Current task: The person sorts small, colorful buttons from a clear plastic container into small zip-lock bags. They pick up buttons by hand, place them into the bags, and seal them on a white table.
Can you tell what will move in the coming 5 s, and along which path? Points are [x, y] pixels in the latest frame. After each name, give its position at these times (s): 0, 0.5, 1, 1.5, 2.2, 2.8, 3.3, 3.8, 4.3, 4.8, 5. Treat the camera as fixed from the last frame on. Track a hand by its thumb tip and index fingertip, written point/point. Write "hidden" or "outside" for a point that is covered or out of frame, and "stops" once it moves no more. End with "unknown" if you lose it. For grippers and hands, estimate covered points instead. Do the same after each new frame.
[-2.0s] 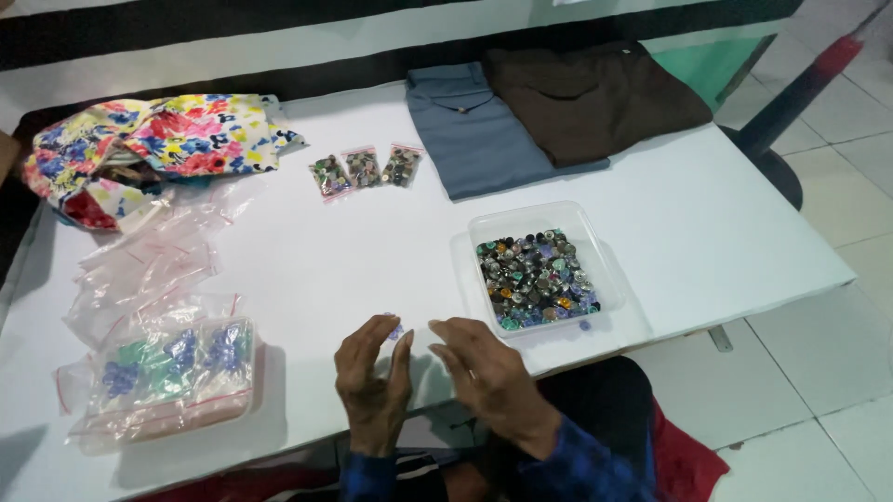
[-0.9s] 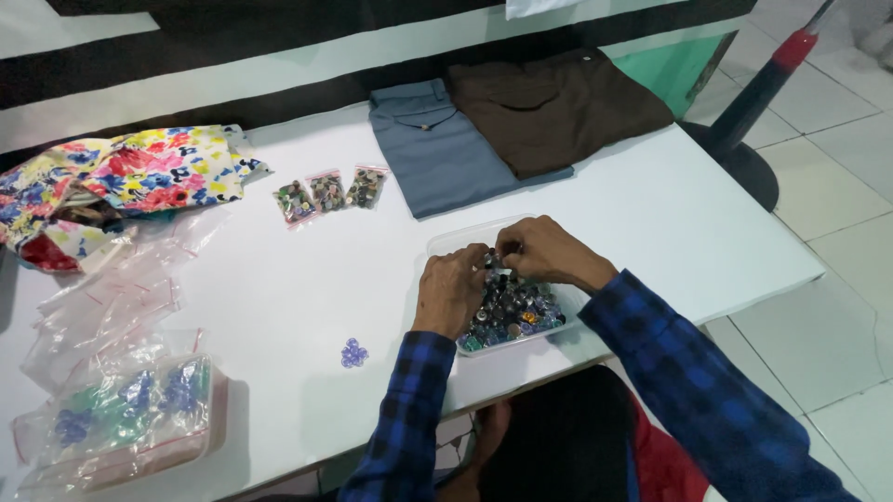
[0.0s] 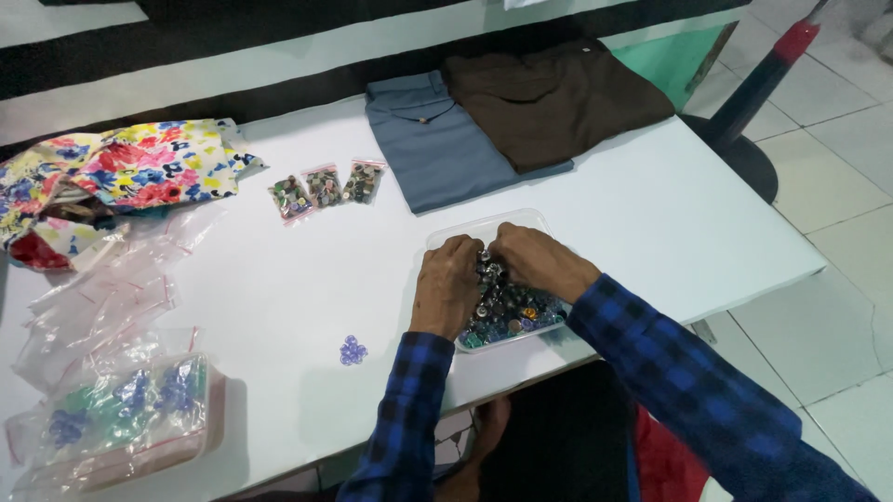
small clear zip-lock bag with red strip: [35, 435] [35, 435] [35, 435] [35, 435] [35, 435] [35, 435] [35, 435] [35, 435] [35, 435] [4, 429] outside
left hand: [470, 263]/[482, 249] [485, 269]/[484, 253] [484, 263]/[482, 261] [333, 381]/[326, 377] [342, 385]/[333, 371] [340, 394]/[327, 374] [312, 417]/[295, 399] [154, 494]/[130, 498] outside outside outside
right hand: [506, 261]/[500, 251] [489, 262]/[482, 255] [490, 253]/[483, 242] [368, 380]/[356, 378] [353, 379]/[349, 350] [361, 380]/[353, 348] [359, 390]/[340, 347] [247, 432]/[214, 416] outside outside outside

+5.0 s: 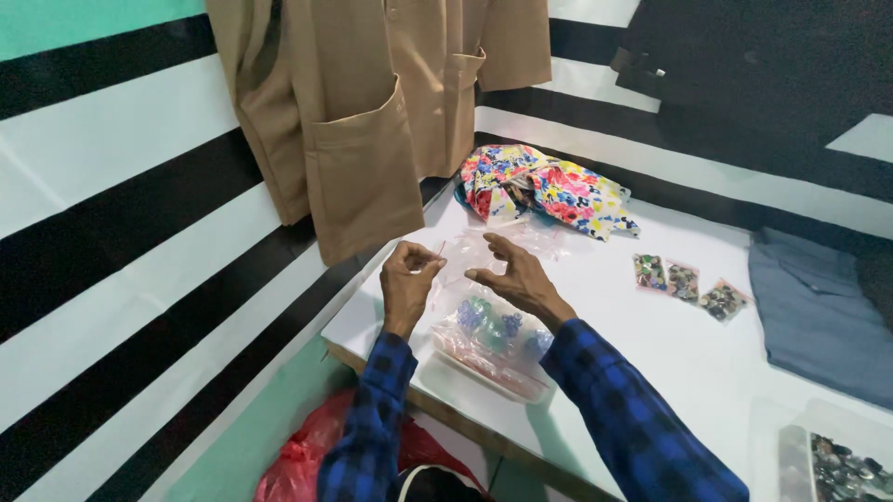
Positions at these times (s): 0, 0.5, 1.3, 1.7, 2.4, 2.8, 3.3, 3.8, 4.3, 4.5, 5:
small clear zip-lock bag with red strip: [458, 265] [582, 284] [712, 386] [690, 389] [698, 406] [697, 401] [685, 408] [735, 467] [731, 485] [728, 475] [760, 498]
left hand: [444, 264]/[432, 257] [561, 284]/[554, 274] [733, 403]/[728, 406] [713, 416]/[707, 414] [692, 427]/[701, 432] [722, 444]/[726, 437] [700, 443]/[706, 447] [765, 491]/[753, 457] [754, 459]/[747, 459] [756, 495]/[758, 441] outside/[762, 491]
right hand: [468, 275]/[485, 236] [615, 270]/[614, 270] [737, 394]/[730, 368] [731, 425]/[715, 404] [728, 463]/[734, 441] [717, 451]/[734, 434] [745, 470]/[723, 438] [767, 463]/[748, 467] [773, 491]/[762, 482] [790, 497]/[770, 484] outside/[797, 492]

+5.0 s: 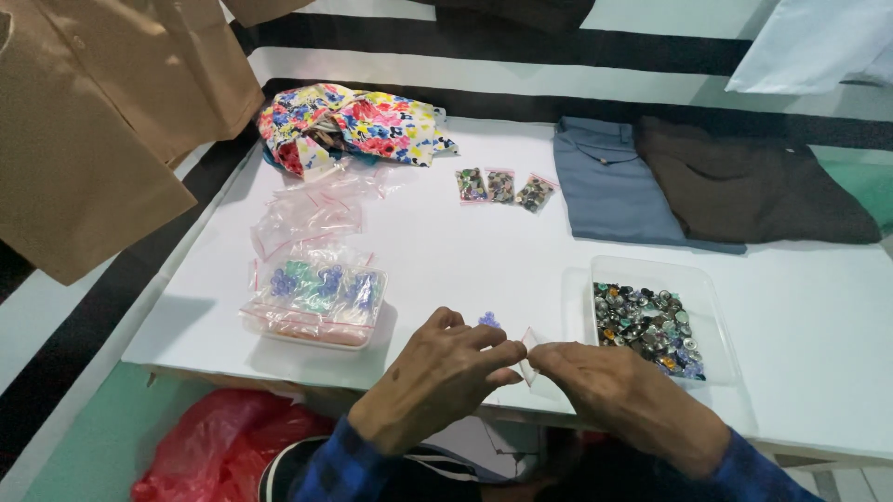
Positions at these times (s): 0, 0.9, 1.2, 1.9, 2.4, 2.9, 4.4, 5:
small clear zip-lock bag with red strip: [522, 363] [499, 367] [489, 367] [455, 321] [461, 329] [461, 325] [449, 323] [443, 321]
left hand: [514, 380]/[517, 357] [511, 384]/[515, 349] [487, 366]/[484, 354] [445, 331]/[450, 306] [458, 331]/[464, 308] [465, 331]/[469, 307] [452, 325]/[455, 300] [440, 322]/[441, 299]
right hand: [551, 384]/[525, 350] [526, 371]/[510, 363] [516, 368]/[509, 364] [507, 334]/[508, 314] [512, 327]/[509, 316] [480, 320]/[472, 303] [467, 309]/[456, 297] [488, 330]/[487, 317]

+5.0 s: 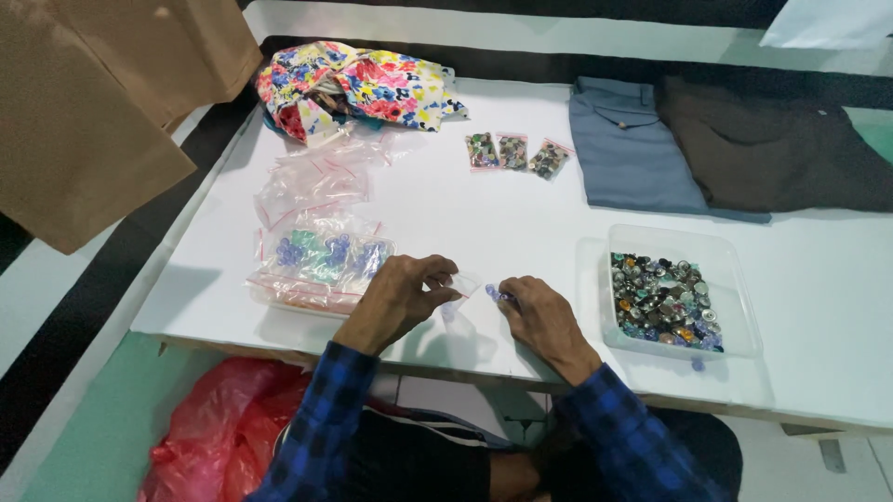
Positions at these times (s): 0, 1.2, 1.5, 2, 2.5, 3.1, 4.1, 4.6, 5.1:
small clear zip-lock bag with red strip: [456, 296] [454, 295] [456, 298] [461, 295] [477, 298] [485, 288] [479, 264] [478, 258] [473, 271]
bunch of small purple buttons: [495, 293] [446, 307] [450, 310] [453, 312] [471, 316] [485, 307] [493, 273] [493, 266] [487, 268]
left hand: [452, 297]/[454, 273] [449, 296]/[453, 272] [455, 299]/[458, 275] [458, 297]/[459, 275] [483, 299]/[473, 274] [486, 261]/[476, 259] [447, 243]/[443, 247] [446, 244]/[447, 244] [439, 287]/[444, 293]
right hand: [501, 304]/[500, 291] [498, 288]/[493, 278] [469, 282]/[460, 267] [470, 305]/[486, 256] [487, 300]/[493, 255] [489, 264]/[485, 259] [490, 281]/[499, 245] [509, 261]/[506, 251] [503, 258]/[501, 251]

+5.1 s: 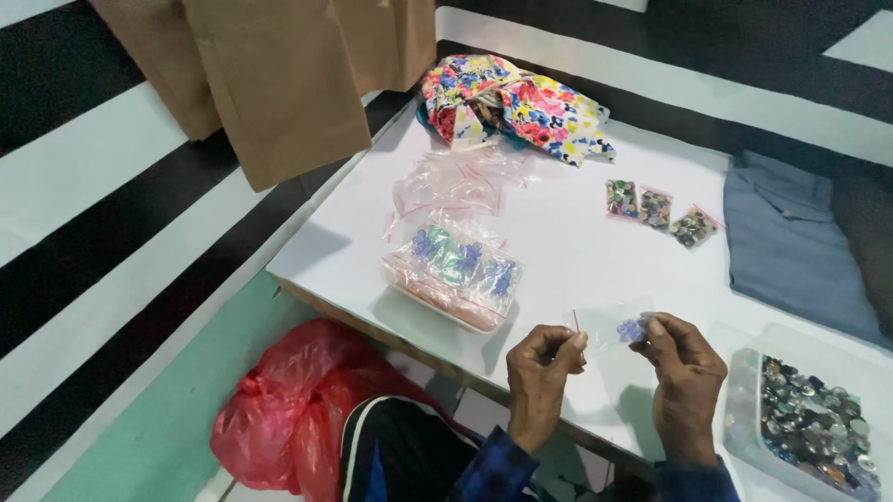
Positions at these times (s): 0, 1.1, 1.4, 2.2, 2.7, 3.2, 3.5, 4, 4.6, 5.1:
small clear zip-lock bag with red strip: [613, 328] [407, 250] [412, 257] [428, 253] stops
bunch of small purple buttons: [632, 330] [416, 252] [417, 256] [427, 250] stops
left hand: [582, 335]/[580, 342] [399, 268]/[392, 277] [392, 272]/[389, 256] [395, 268]/[388, 251] [393, 268]/[386, 251] [509, 305]/[511, 298] [626, 357]/[630, 339] [802, 426]/[845, 417] [767, 403]/[796, 399] [803, 400]/[824, 391]
right hand: [652, 326]/[649, 316] [427, 240]/[414, 220] [429, 254]/[414, 232] [468, 239]/[465, 211] [479, 253]/[472, 231] [535, 288]/[540, 286] [620, 332]/[620, 319] [868, 397]/[846, 380] [839, 430]/[818, 402] [878, 395]/[849, 377]

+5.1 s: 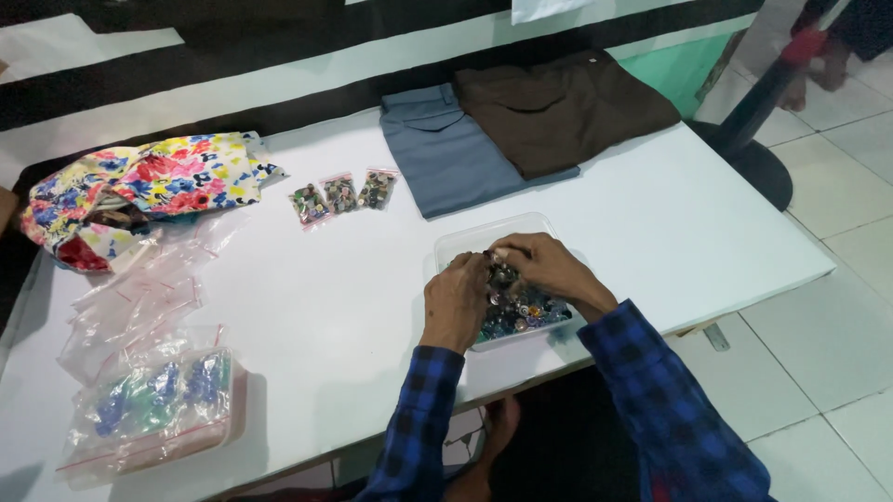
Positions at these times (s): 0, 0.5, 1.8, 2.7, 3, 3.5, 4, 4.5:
left hand: [478, 281]/[488, 263] [472, 288]/[490, 254] [470, 297]/[478, 259] [475, 300]/[484, 270] [471, 291]/[474, 261] [470, 283]/[476, 263] [485, 274]/[494, 256] [479, 278]/[492, 256]
right hand: [494, 252]/[484, 246] [500, 249]/[494, 253] [509, 278]/[500, 269] [509, 274]/[509, 266] [516, 273]/[514, 274] [513, 263]/[515, 261] [530, 259]/[531, 264] [524, 269]/[521, 266]

